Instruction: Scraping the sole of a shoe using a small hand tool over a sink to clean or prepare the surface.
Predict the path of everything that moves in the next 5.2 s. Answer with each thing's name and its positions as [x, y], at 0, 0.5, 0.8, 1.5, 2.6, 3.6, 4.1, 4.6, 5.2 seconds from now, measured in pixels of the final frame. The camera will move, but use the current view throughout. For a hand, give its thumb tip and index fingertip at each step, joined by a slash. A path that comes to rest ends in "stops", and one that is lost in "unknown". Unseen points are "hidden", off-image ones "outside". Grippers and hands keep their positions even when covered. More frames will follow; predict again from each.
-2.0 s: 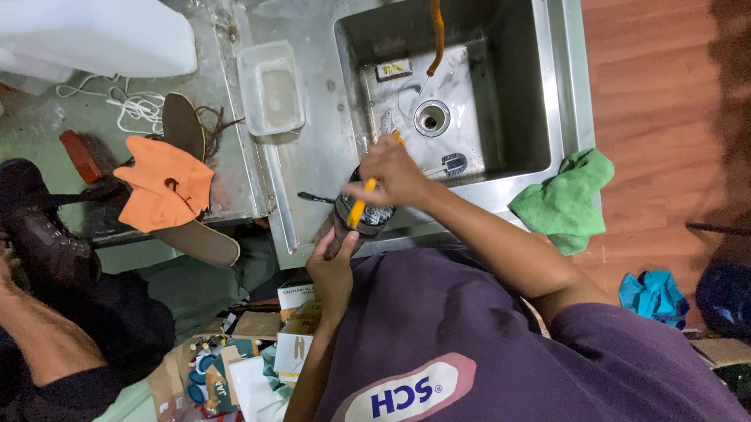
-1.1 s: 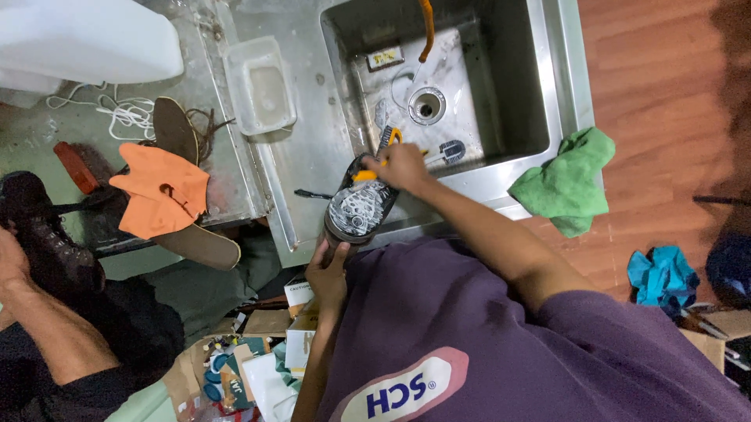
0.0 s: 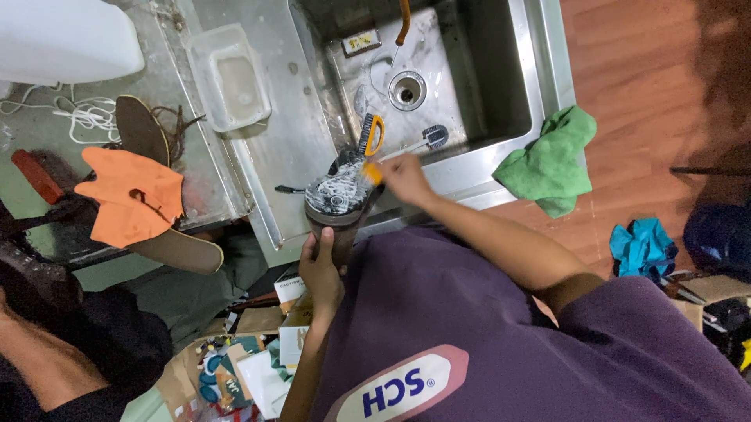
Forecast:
dark shoe with soapy treaded sole: [340, 196] [339, 200] [342, 203] [332, 203] [336, 214] [316, 210] stops
small yellow long-handled wire brush: [393, 173] [397, 171] [393, 169] [366, 187] [408, 156] [372, 165] [393, 148] [388, 173] [387, 173]
left hand: [329, 229]/[322, 234] [322, 230]/[322, 235] [326, 236]/[320, 240] [327, 235]/[316, 240] [304, 251]/[306, 246] [271, 245]/[281, 240] stops
right hand: [374, 163]/[396, 186] [374, 160]/[398, 179] [368, 162]/[393, 179] [340, 182]/[365, 190] [381, 152]/[397, 158] [355, 170]/[371, 175] [367, 150]/[381, 156] [370, 165]/[383, 173] [375, 164]/[385, 173]

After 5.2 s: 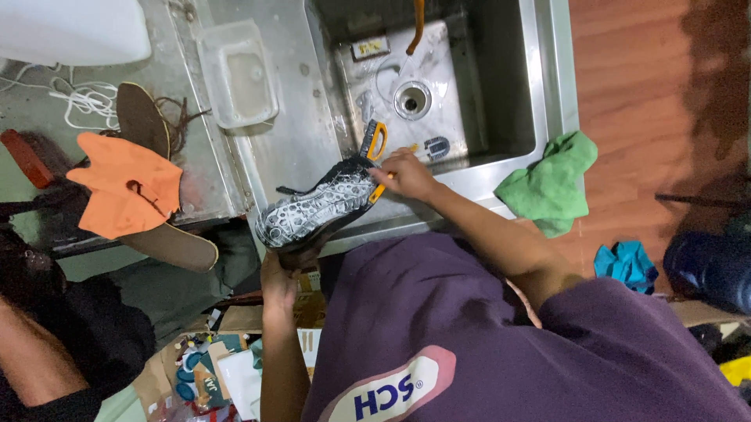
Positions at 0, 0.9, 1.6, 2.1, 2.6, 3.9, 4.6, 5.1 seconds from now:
small yellow long-handled wire brush: [391, 175] [379, 174] [403, 151] [389, 168] [385, 145] [397, 164] [393, 142] [408, 74]
left hand: [268, 236]/[280, 231] [268, 235]/[283, 232] [269, 244]/[278, 241] [269, 246]/[289, 260] [270, 245]/[286, 256] [270, 250]/[286, 259] [269, 250]/[285, 251] unknown
right hand: [379, 165]/[389, 174] [360, 170]/[374, 177] [381, 152]/[393, 162] [371, 166]/[387, 173] [361, 156]/[375, 163] [379, 159]/[390, 167] [379, 141]/[385, 145] [409, 64]/[404, 70]

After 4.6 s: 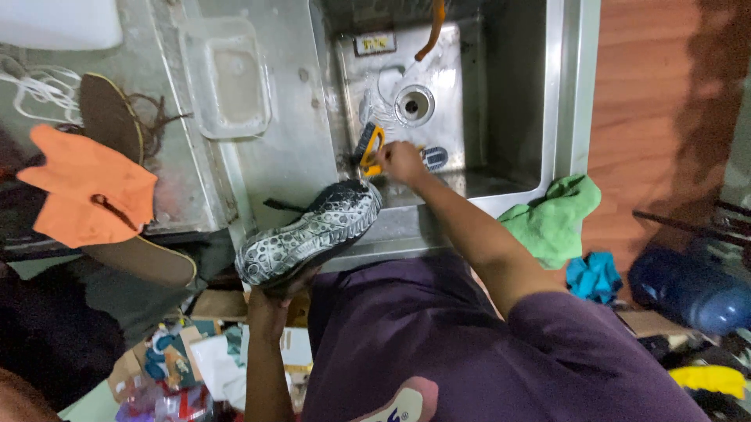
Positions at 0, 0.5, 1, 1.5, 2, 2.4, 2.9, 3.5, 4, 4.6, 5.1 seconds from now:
dark shoe with soapy treaded sole: [310, 237] [314, 237] [318, 238] [322, 239] [328, 245] [334, 241] [333, 250] [335, 239] [332, 248] stops
small yellow long-handled wire brush: [393, 161] [414, 82] [421, 91] [395, 94] [256, 66] [263, 102] [399, 188] [394, 185] [366, 186] [366, 192] [377, 170]
right hand: [379, 158]/[385, 164] [416, 71]/[410, 76] [418, 73]/[416, 78] [391, 98]/[389, 93] [256, 74]/[258, 79] [264, 111]/[275, 108] [370, 180]/[391, 189] [364, 181]/[383, 189] [346, 171]/[363, 178] [348, 183]/[363, 190] [351, 176]/[367, 179]

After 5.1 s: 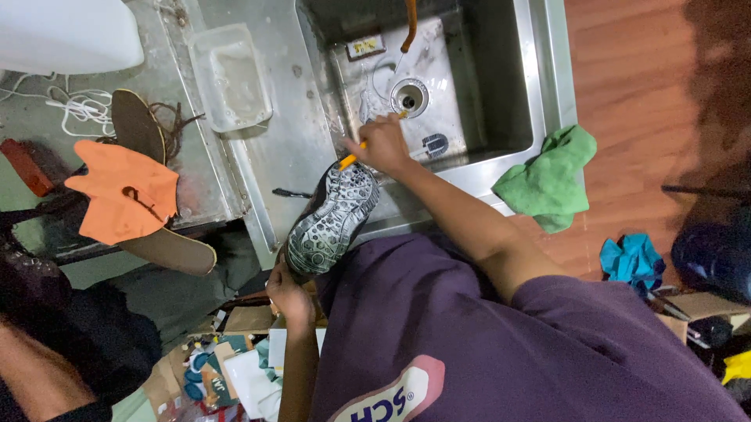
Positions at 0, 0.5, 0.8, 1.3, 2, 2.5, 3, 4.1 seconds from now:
dark shoe with soapy treaded sole: [332, 219] [331, 217] [331, 219] [323, 216] [311, 218] [313, 219] [320, 218] [328, 214]
small yellow long-handled wire brush: [368, 142] [368, 144] [383, 155] [376, 148] [369, 188] [351, 157] [361, 162] [373, 138]
left hand: [282, 256]/[295, 257] [282, 257]/[293, 253] [280, 257]/[289, 252] [279, 260]/[288, 256] [271, 249]/[282, 251] [270, 253]/[276, 257] [274, 254]/[282, 251] [280, 252]/[290, 247]
right hand: [345, 150]/[360, 152] [345, 154]/[361, 159] [358, 155]/[373, 163] [357, 156]/[375, 160] [350, 180]/[364, 185] [331, 173]/[348, 171] [338, 172]/[354, 177] [342, 144]/[358, 151]

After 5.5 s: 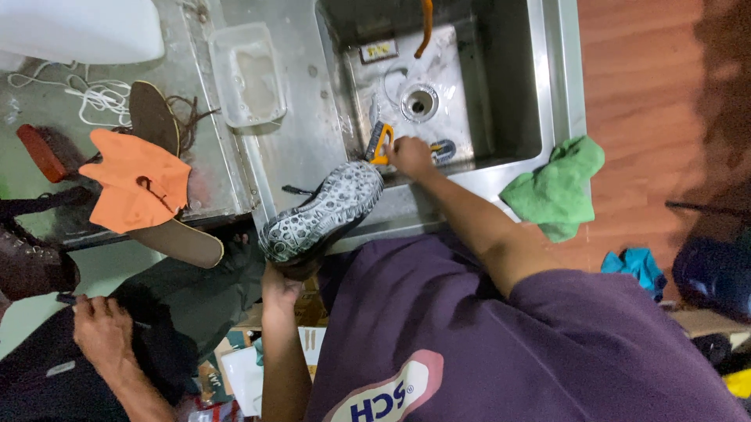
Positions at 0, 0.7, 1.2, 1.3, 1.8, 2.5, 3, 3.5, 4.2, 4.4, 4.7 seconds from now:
dark shoe with soapy treaded sole: [322, 216] [317, 221] [314, 222] [315, 224] [316, 221] [317, 224] hidden hidden hidden hidden [334, 226]
small yellow long-handled wire brush: [406, 154] [395, 156] [401, 163] [400, 164] [405, 169] [400, 154] [385, 161] [390, 144] [408, 159] [389, 166] [364, 162]
right hand: [378, 154]/[389, 162] [375, 161]/[390, 170] [380, 165]/[393, 173] [380, 161]/[392, 172] [381, 165]/[392, 173] [376, 154]/[388, 163] [365, 153]/[377, 160] [369, 149]/[383, 152] [384, 157]/[398, 167] [368, 163]/[375, 171] [345, 154]/[359, 162]

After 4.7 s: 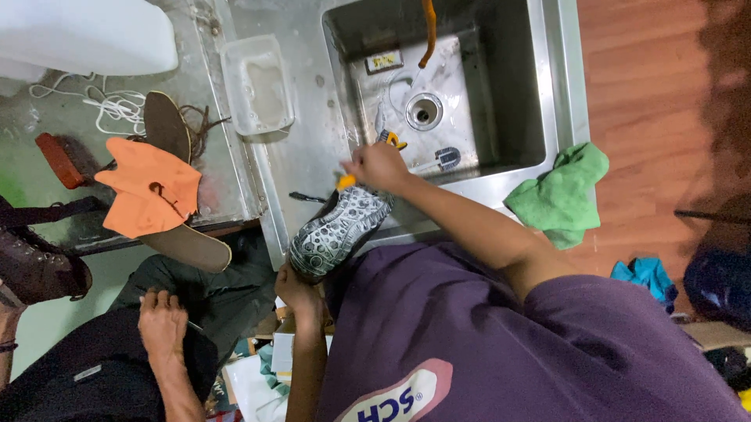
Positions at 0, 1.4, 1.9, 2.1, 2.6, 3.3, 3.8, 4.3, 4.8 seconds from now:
dark shoe with soapy treaded sole: [339, 229] [351, 206] [354, 207] [354, 212] [360, 211] [356, 205] [353, 212] [356, 205] [355, 206]
small yellow long-handled wire brush: [370, 165] [396, 167] [370, 165] [365, 177] [359, 164] [403, 184] [375, 193] [407, 183] [408, 181]
left hand: [288, 257]/[296, 251] [331, 232]/[318, 226] [339, 228]/[326, 224] [339, 231]/[327, 226] [343, 236]/[330, 231] [339, 237]/[326, 233] [342, 239]/[329, 235] [337, 239]/[323, 237] [336, 239]/[322, 236]
right hand: [351, 157]/[364, 166] [364, 168]/[385, 180] [339, 169]/[360, 174] [335, 185]/[358, 184] [337, 164]/[351, 164] [377, 180]/[388, 187] [342, 188]/[357, 192] [382, 178]/[395, 186] [383, 178]/[392, 183]

